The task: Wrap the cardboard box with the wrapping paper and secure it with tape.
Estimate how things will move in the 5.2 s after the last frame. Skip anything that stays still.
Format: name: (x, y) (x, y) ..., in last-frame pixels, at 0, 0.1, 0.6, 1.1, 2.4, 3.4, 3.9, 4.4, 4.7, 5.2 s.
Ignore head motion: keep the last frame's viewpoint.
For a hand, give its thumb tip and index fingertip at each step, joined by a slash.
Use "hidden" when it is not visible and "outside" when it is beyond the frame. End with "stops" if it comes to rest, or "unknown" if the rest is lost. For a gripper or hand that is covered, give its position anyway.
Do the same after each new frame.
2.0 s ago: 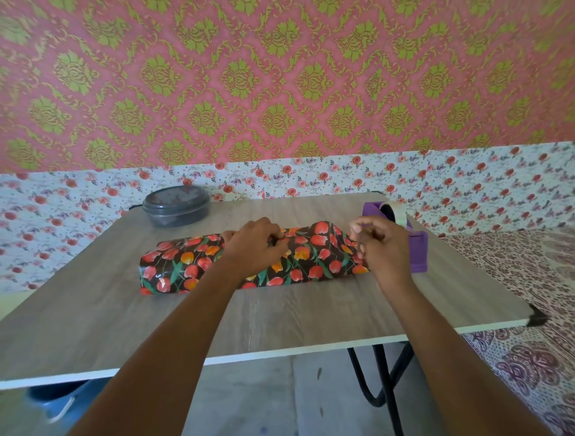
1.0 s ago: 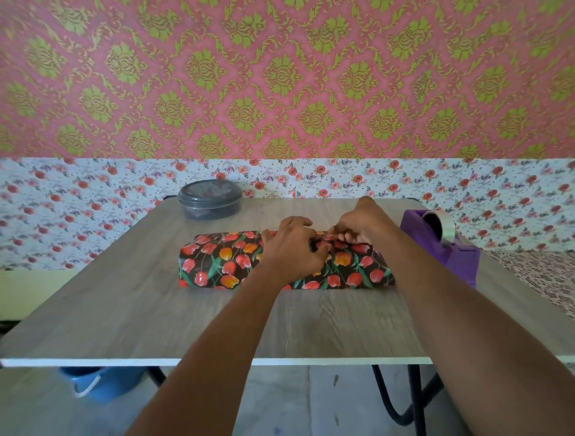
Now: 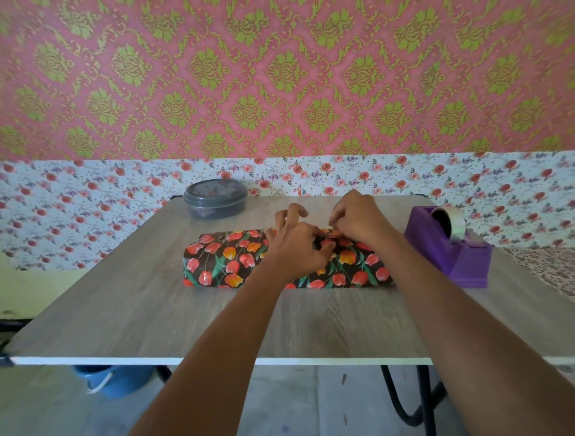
strip of clear tape: hidden hidden hidden hidden (468, 278) (297, 223) (288, 236) (293, 237) (288, 237) hidden
left hand: (332, 244)/(323, 240) (331, 244)/(325, 241) (332, 241)/(324, 233) (333, 241)/(325, 232) (333, 241)/(324, 235) (272, 233)/(280, 231) (273, 234)/(278, 233) stops
right hand: (340, 224)/(332, 226) (346, 233)/(339, 242) (442, 230)/(455, 231) (443, 249)/(463, 250) (471, 284)/(471, 284) (308, 223)/(314, 217) (296, 230)/(307, 228) (310, 234)/(326, 222) (316, 240)/(295, 233) (435, 235)/(441, 223)

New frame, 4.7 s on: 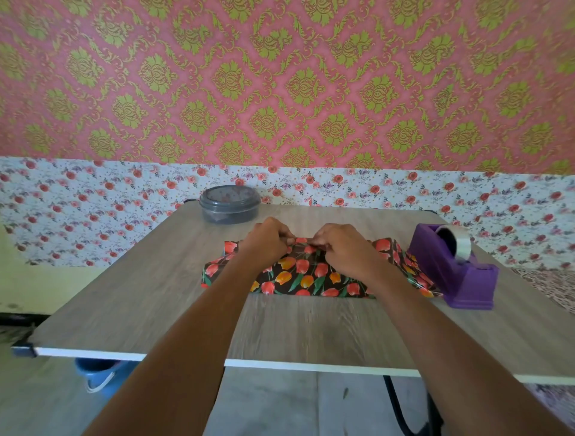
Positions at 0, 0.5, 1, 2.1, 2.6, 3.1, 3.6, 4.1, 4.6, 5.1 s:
strip of clear tape: hidden hidden hidden (473, 285) (333, 226) (300, 240) (288, 243) (288, 243) (282, 243) hidden
left hand: (290, 241)/(295, 246) (287, 240)/(294, 244) (288, 240)/(296, 244) (289, 242)/(297, 247) (287, 243)/(288, 246) (277, 235)/(276, 242) (261, 232)/(273, 240) (263, 234)/(275, 239) (246, 227)/(258, 233) (303, 267)/(302, 252)
right hand: (332, 250)/(311, 242) (449, 250)/(456, 239) (458, 256)/(472, 268) (469, 292)/(465, 290) (331, 227)/(340, 203) (302, 235)/(314, 223) (291, 243)/(303, 236) (293, 245)/(314, 234) (303, 253)/(283, 245) (346, 238)/(336, 241)

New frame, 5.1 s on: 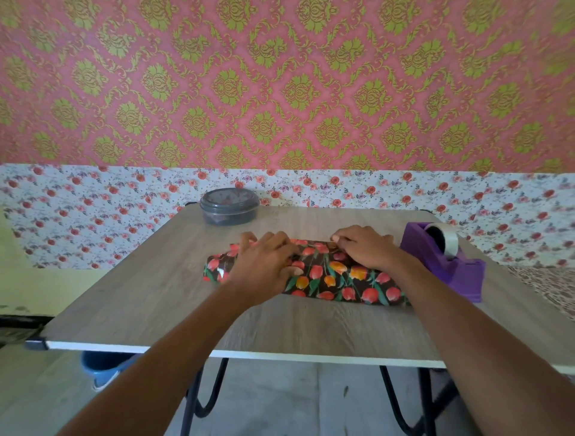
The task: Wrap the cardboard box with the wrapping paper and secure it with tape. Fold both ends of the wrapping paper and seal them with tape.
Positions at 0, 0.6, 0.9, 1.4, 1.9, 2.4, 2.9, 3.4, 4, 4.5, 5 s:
box wrapped in tulip-print paper: (314, 272) (335, 285) (351, 228) (345, 222) (356, 238) (369, 229) (368, 231) (367, 229) (361, 229) stops
left hand: (298, 264)/(297, 250) (319, 304)/(320, 248) (317, 254)/(311, 212) (328, 232)/(324, 201) (358, 220)/(364, 202) (374, 118)/(380, 127) (383, 138)/(395, 144) (372, 141)/(373, 118) (306, 126)/(313, 135) (353, 152)/(384, 117) (319, 124)/(327, 126)
right hand: (339, 236)/(330, 240) (372, 281)/(357, 264) (399, 252)/(375, 230) (354, 227)/(366, 191) (366, 234)/(380, 193) (375, 249)/(385, 197) (372, 250)/(383, 195) (372, 251)/(386, 195) (370, 248)/(385, 195) (365, 249)/(379, 192) (369, 248)/(384, 192)

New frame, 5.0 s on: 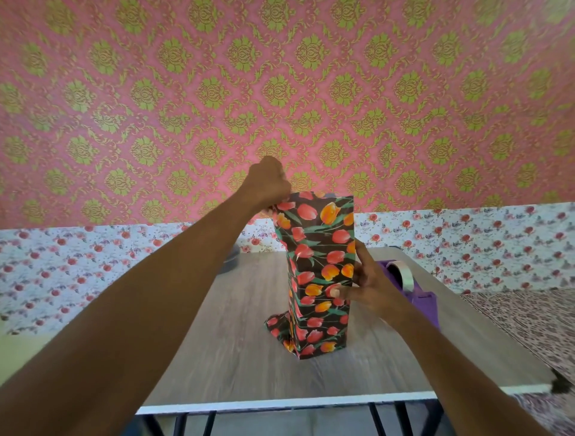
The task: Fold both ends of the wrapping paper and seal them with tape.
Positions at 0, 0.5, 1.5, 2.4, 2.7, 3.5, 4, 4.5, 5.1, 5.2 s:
left hand: (277, 191)/(283, 192) (333, 193)/(321, 218) (280, 226)/(284, 225) (315, 262)/(309, 267) (323, 226)/(311, 205) (293, 194)/(300, 196) (333, 185)/(332, 202) (334, 201)/(324, 203) (324, 196)/(331, 193) (321, 195)/(332, 192)

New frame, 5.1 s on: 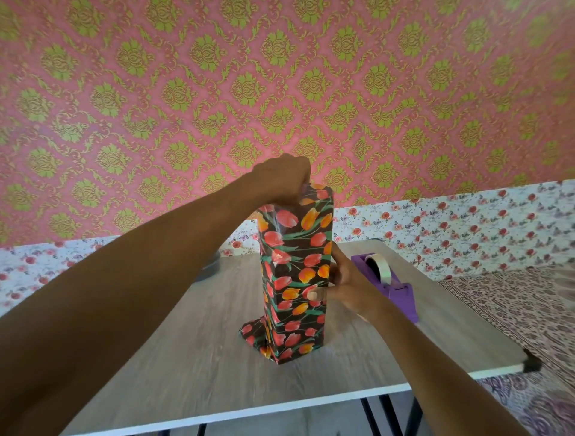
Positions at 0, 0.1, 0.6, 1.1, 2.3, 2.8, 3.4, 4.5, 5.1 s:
strip of clear tape: hidden hidden hidden hidden hidden hidden hidden (395, 278) (401, 300)
left hand: (291, 195)/(297, 191) (288, 194)/(298, 191) (287, 203)/(273, 196) (239, 199)/(245, 199) (292, 248)/(295, 242) stops
right hand: (307, 297)/(310, 245) (307, 296)/(311, 246) (304, 296)/(312, 244) (306, 296)/(310, 245) (303, 294)/(309, 244) (335, 272)/(342, 249) (381, 281)/(401, 289) (402, 281)/(401, 280) (400, 302)/(398, 306)

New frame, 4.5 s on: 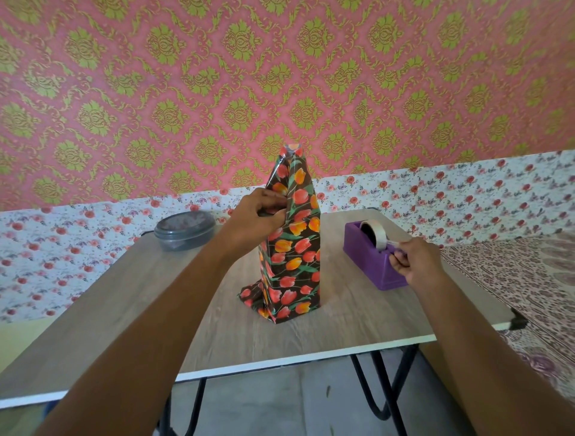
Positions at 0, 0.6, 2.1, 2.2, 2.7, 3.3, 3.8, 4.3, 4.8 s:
box wrapped in tulip-print paper: (291, 239) (290, 240) (287, 253) (287, 254) (287, 253) (287, 254) (288, 253) stops
strip of clear tape: (393, 244) (398, 264) (302, 192) (301, 194) (297, 196) (299, 196) (300, 197) (297, 195) hidden
left hand: (289, 207)/(293, 203) (291, 207)/(293, 201) (297, 210)/(297, 197) (297, 212)/(295, 198) (292, 214)/(295, 194) (299, 213)/(296, 193) (295, 206)/(284, 192) (286, 190)/(282, 189) (281, 208)/(291, 192)
right hand: (400, 246)/(399, 245) (397, 266)/(395, 269) (308, 178)/(303, 188) (306, 183)/(301, 191) (307, 190)/(301, 195) (312, 191)/(301, 198) (311, 182)/(296, 191) (311, 183)/(292, 192) (315, 187)/(301, 189)

